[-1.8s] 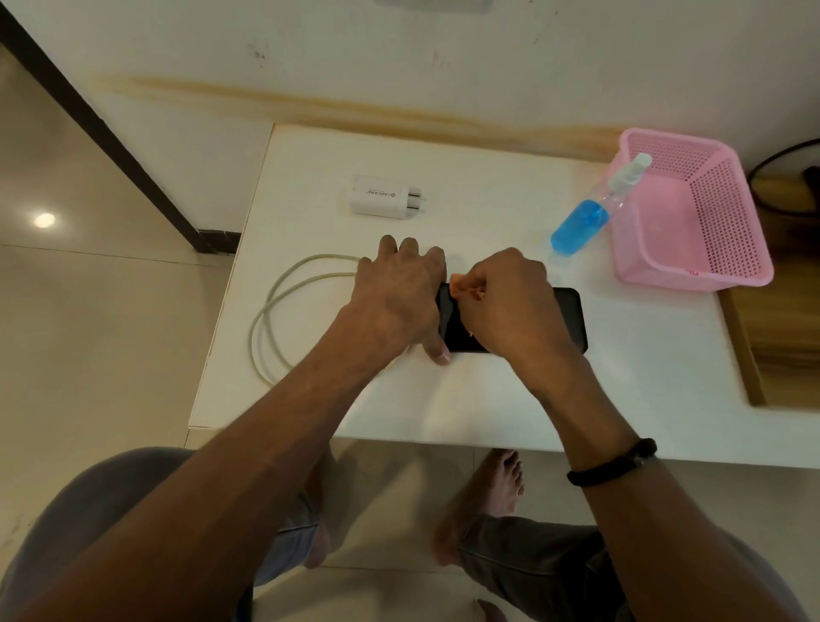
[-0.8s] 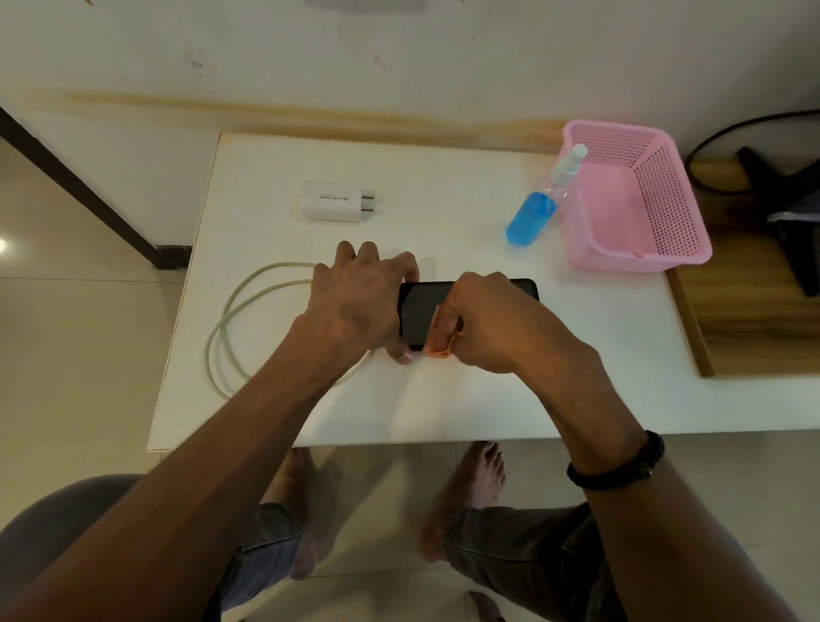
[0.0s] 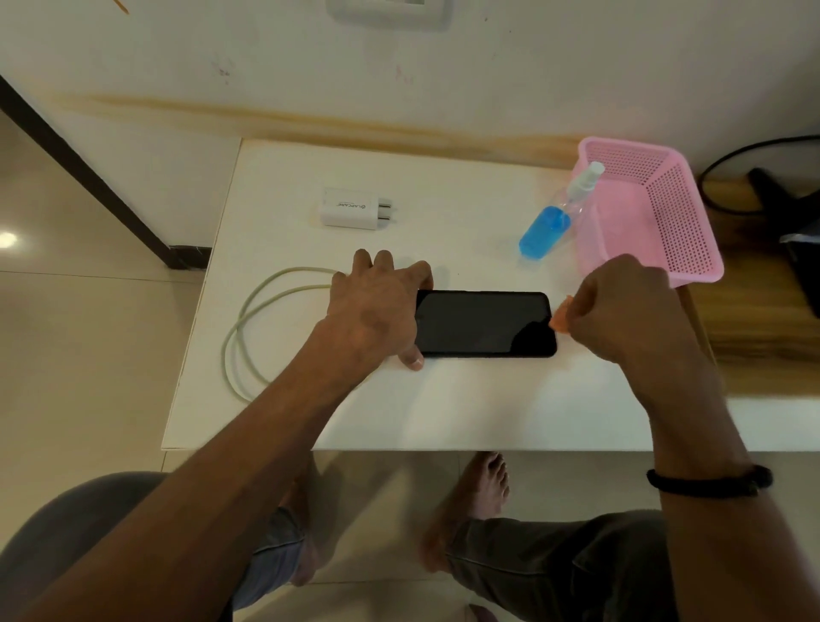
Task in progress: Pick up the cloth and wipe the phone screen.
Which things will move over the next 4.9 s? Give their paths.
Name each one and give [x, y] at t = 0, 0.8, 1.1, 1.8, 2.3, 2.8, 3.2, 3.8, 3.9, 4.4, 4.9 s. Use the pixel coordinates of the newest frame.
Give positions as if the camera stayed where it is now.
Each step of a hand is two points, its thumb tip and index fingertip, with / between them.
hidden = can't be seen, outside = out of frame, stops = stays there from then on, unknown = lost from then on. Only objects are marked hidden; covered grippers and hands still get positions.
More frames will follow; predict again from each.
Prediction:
small orange cloth: [562, 315] [425, 307] [501, 294] [532, 323] [455, 318] [439, 301] [524, 299] [408, 294] [417, 326] [525, 347] [475, 341]
left hand: [424, 364]/[423, 285] [435, 362]/[414, 283] [434, 361]/[414, 285] [436, 362]/[418, 284] [402, 365]/[415, 295] [407, 314]/[413, 293] [394, 320]/[404, 300] [385, 290]/[402, 310] [389, 273]/[402, 305] [419, 261]/[404, 301] [429, 269]/[406, 304]
right hand: [561, 316]/[581, 307] [432, 321]/[420, 312] [503, 299]/[494, 289] [537, 326]/[546, 336] [457, 314]/[465, 332] [442, 294]/[433, 291] [526, 298]/[536, 310] [408, 301]/[412, 306] [406, 320]/[405, 329] [517, 329]/[524, 333] [494, 331]/[480, 326]

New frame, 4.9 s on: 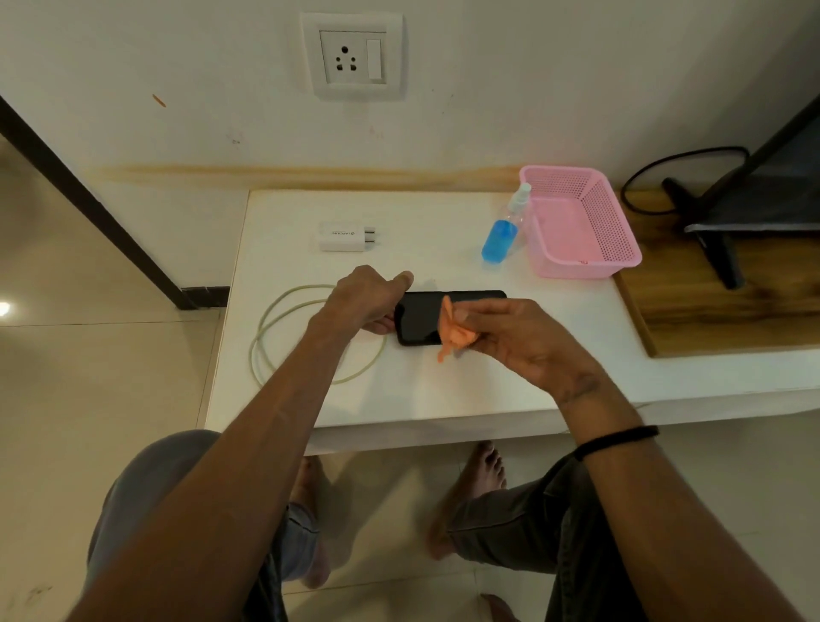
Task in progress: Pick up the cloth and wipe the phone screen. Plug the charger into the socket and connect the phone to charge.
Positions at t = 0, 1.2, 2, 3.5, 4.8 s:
small orange cloth: [452, 331] [554, 312] stops
white charger adapter: [343, 237] [343, 237] [343, 235] [348, 96] [345, 89]
left hand: [408, 274]/[394, 306] [345, 280]/[330, 270] [338, 235]/[326, 241] [336, 99]/[324, 81] [339, 108]/[324, 105]
right hand: [461, 313]/[452, 313] [444, 279]/[439, 271] [344, 247]/[346, 223] [353, 119]/[365, 90] [355, 113]/[369, 90]

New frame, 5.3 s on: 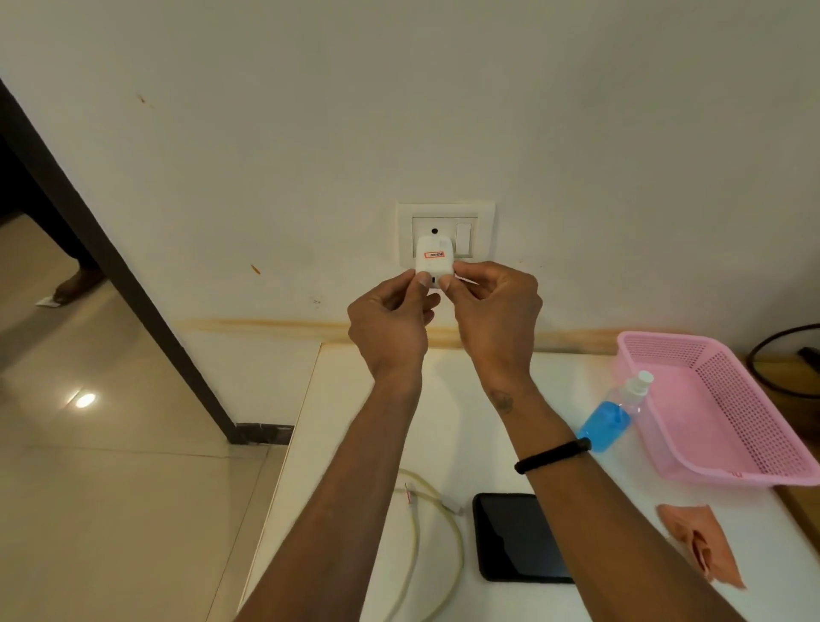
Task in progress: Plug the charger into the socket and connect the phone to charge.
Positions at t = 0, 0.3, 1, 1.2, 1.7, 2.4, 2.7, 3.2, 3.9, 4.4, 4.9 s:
black smartphone: [528, 539] [528, 539] [528, 539] [528, 539] [528, 539] [554, 541] [521, 511] [539, 476] [556, 555] [551, 558] [554, 552]
white charging cable: [433, 507] [433, 507] [403, 584] [417, 574] [428, 564] [426, 619] outside outside [422, 588] [421, 598] outside
left hand: [421, 281]/[415, 276] [405, 347]/[401, 354] [426, 472]/[408, 459] [462, 436]/[453, 440] [471, 416]/[465, 392] [461, 429]/[451, 429] [470, 439]/[462, 444] [476, 421]/[474, 428] [428, 483]/[439, 469] [434, 460]/[436, 455] [477, 414]/[460, 435]
right hand: [446, 277]/[458, 262] [462, 334]/[464, 326] [468, 483]/[466, 460] [468, 474]/[464, 457] [472, 436]/[474, 426] [508, 602]/[490, 486] [502, 569]/[500, 467] [504, 444]/[552, 398] [492, 513]/[556, 493] [488, 473]/[524, 442] [551, 392]/[536, 388]

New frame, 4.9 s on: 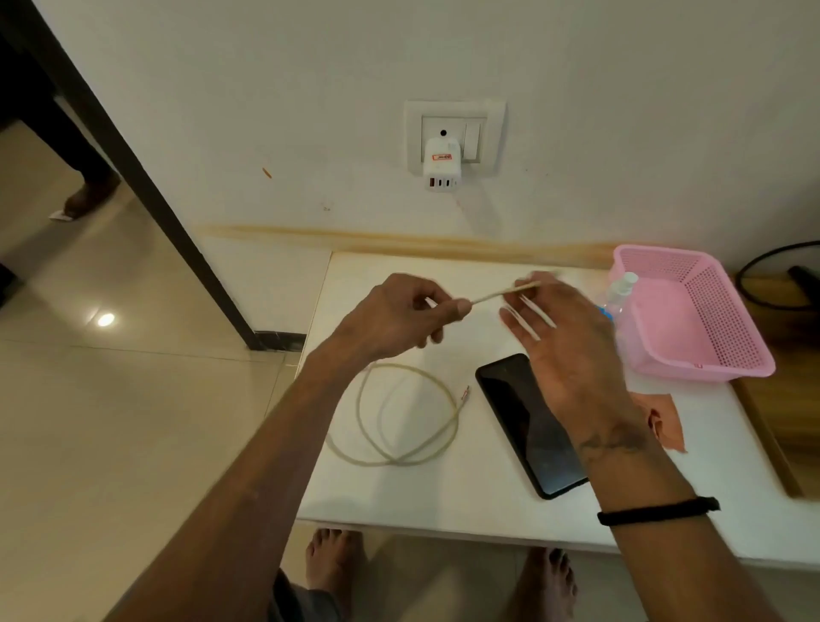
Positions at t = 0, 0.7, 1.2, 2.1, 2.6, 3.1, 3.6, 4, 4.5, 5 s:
white charging cable: [397, 455] [451, 263] [471, 313] [449, 305] [457, 312] [432, 328] [421, 351] [409, 409] [425, 435] [410, 416]
left hand: [473, 301]/[458, 321] [468, 273]/[443, 320] [476, 258]/[497, 279] [434, 272]/[416, 255] [445, 288]/[425, 266] [387, 335]/[368, 329] [346, 285]/[336, 285] [508, 458]/[500, 434] [577, 544]/[546, 504] [486, 426]/[502, 427]
right hand: [540, 285]/[527, 283] [569, 259]/[554, 252] [518, 267]/[502, 272] [441, 190]/[449, 188] [445, 182]/[452, 194] [445, 209]/[472, 221] [457, 399]/[471, 392] [539, 352]/[490, 360] [564, 440]/[557, 436] [506, 447]/[559, 405]

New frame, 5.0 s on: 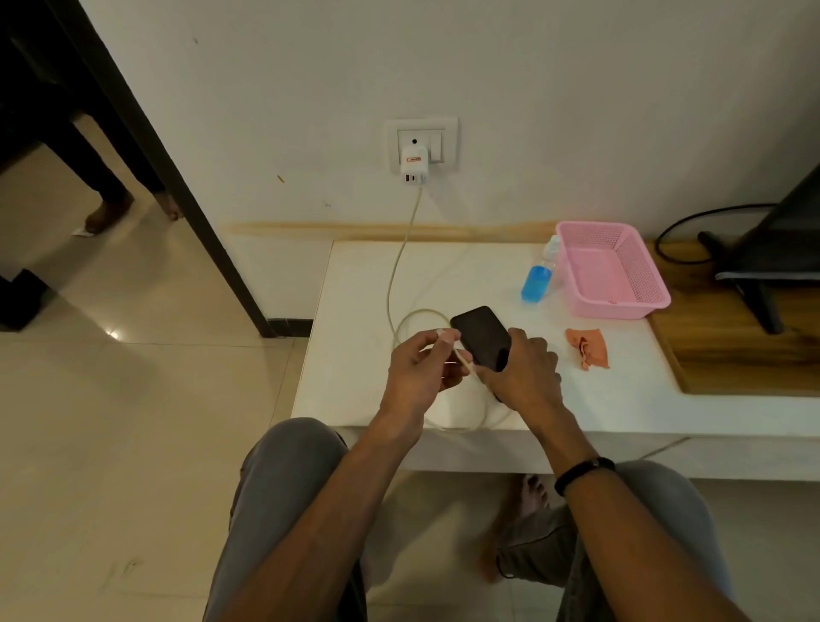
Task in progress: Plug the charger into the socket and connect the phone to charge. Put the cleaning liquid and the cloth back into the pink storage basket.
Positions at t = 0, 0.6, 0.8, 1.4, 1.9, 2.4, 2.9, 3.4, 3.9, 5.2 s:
black smartphone: [488, 345] [507, 355] [511, 363] [514, 361] [506, 350] [499, 330] [499, 332] [491, 335] [490, 335] [498, 329]
white charging cable: [397, 331] [399, 334] [401, 335] [402, 336] [402, 336] [399, 309] [406, 330] [399, 335] [370, 324] [403, 333]
left hand: [448, 332]/[460, 336] [486, 371]/[484, 373] [494, 371]/[496, 369] [492, 380]/[491, 380] [483, 383]/[480, 391] [435, 299]/[434, 313] [463, 360]/[449, 351] [446, 359]/[424, 342] [441, 357]/[412, 347] [495, 249]/[499, 238]
right hand: [472, 367]/[511, 337] [496, 335]/[483, 353] [505, 334]/[485, 350] [493, 333]/[487, 347] [474, 340]/[494, 354] [465, 332]/[516, 329] [468, 346]/[517, 326] [462, 349]/[513, 328] [464, 355]/[511, 336] [531, 266]/[564, 256]

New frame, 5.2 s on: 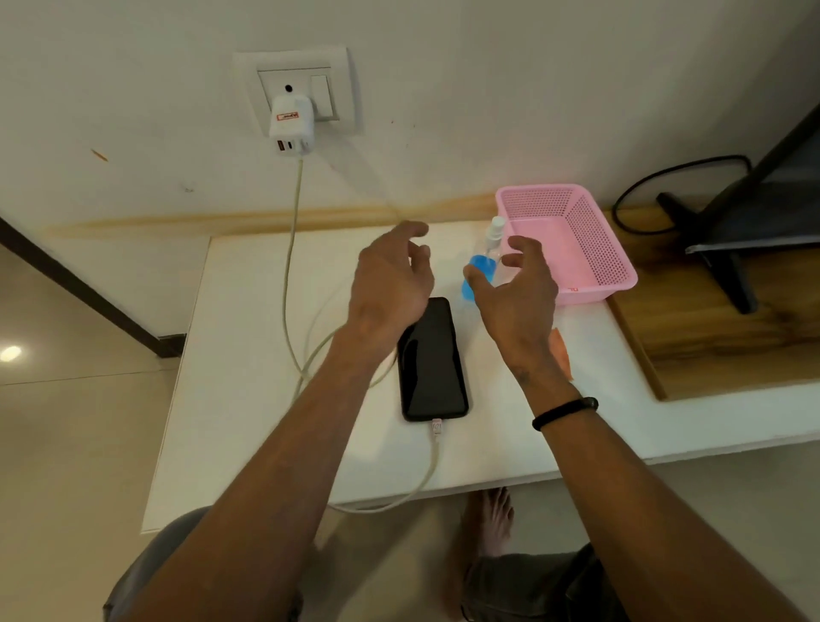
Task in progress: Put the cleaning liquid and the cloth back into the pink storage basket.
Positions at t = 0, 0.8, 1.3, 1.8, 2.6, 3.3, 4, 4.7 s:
spray bottle of blue liquid: [483, 263] [427, 223] [418, 248] [438, 266] [434, 271] [421, 282] [460, 267] [572, 217]
small clear bottle cap: hidden hidden hidden [480, 230] [464, 231] [443, 256] [461, 202] [609, 180]
left hand: [418, 243]/[423, 226] [448, 241]/[424, 216] [441, 238]/[420, 238] [453, 239]/[444, 284] [456, 253]/[433, 289] [432, 287]/[397, 282] [439, 255]/[452, 242] [464, 261]/[470, 252]
right hand: [470, 260]/[511, 241] [462, 243]/[465, 244] [466, 318]/[460, 297] [494, 230]/[488, 226] [474, 227]/[463, 225] [440, 245]/[439, 253] [462, 228]/[463, 228] [562, 205]/[594, 189]

